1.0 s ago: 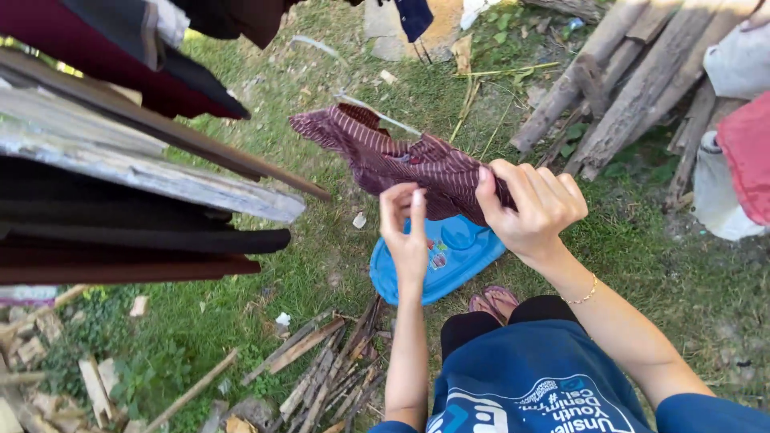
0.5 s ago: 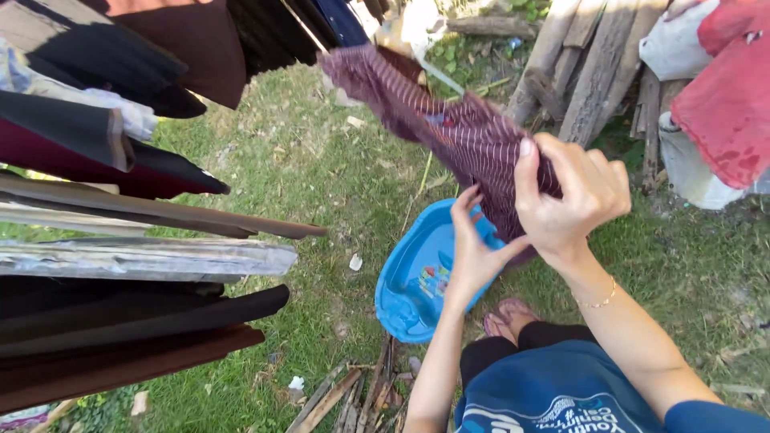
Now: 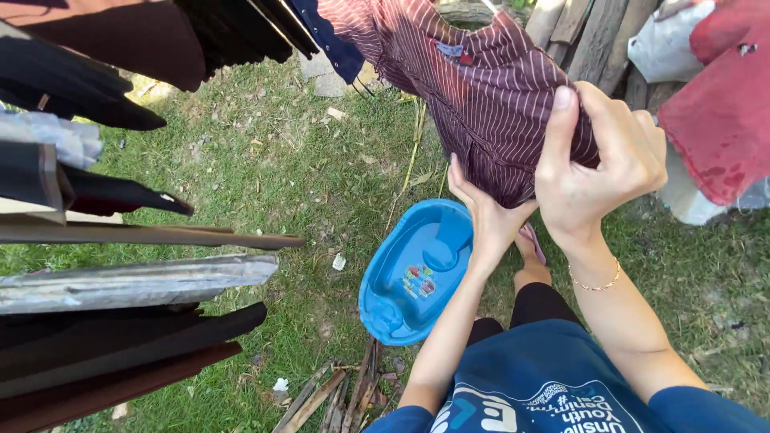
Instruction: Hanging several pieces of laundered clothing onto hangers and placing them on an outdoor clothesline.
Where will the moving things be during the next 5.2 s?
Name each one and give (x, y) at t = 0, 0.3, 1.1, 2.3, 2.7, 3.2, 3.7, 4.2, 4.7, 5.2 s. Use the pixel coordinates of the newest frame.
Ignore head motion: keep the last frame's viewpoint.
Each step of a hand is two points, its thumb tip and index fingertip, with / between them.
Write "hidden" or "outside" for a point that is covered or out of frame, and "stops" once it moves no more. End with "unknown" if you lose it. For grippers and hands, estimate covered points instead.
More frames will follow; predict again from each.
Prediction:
maroon striped shirt on a hanger: (487, 102) (458, 42) outside outside outside outside outside outside outside outside
left hand: (541, 196)/(452, 156) (516, 142)/(453, 117) (496, 74)/(480, 62) outside outside outside outside outside outside outside
right hand: (570, 103)/(569, 97) (555, 3)/outside outside outside outside outside outside outside outside outside

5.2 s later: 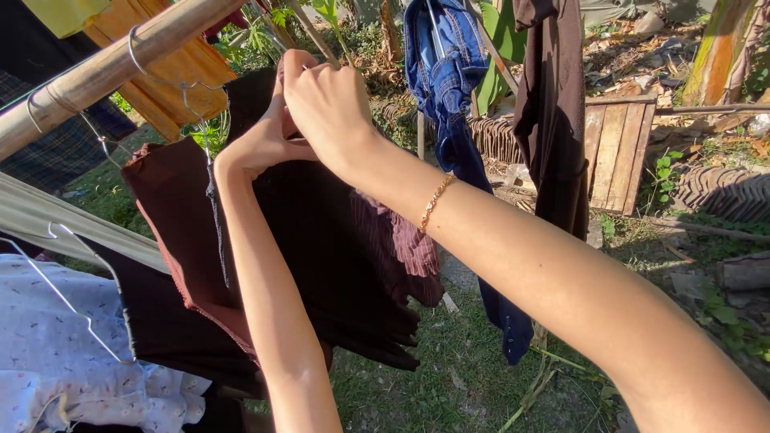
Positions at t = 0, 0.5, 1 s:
maroon striped shirt on a hanger: (391, 235) (392, 222) (394, 213)
left hand: (326, 149)/(305, 74) (260, 50)/(259, 31) (315, 71)/(292, 42)
right hand: (315, 92)/(315, 55) (323, 85)/(317, 53) (337, 113)/(311, 49)

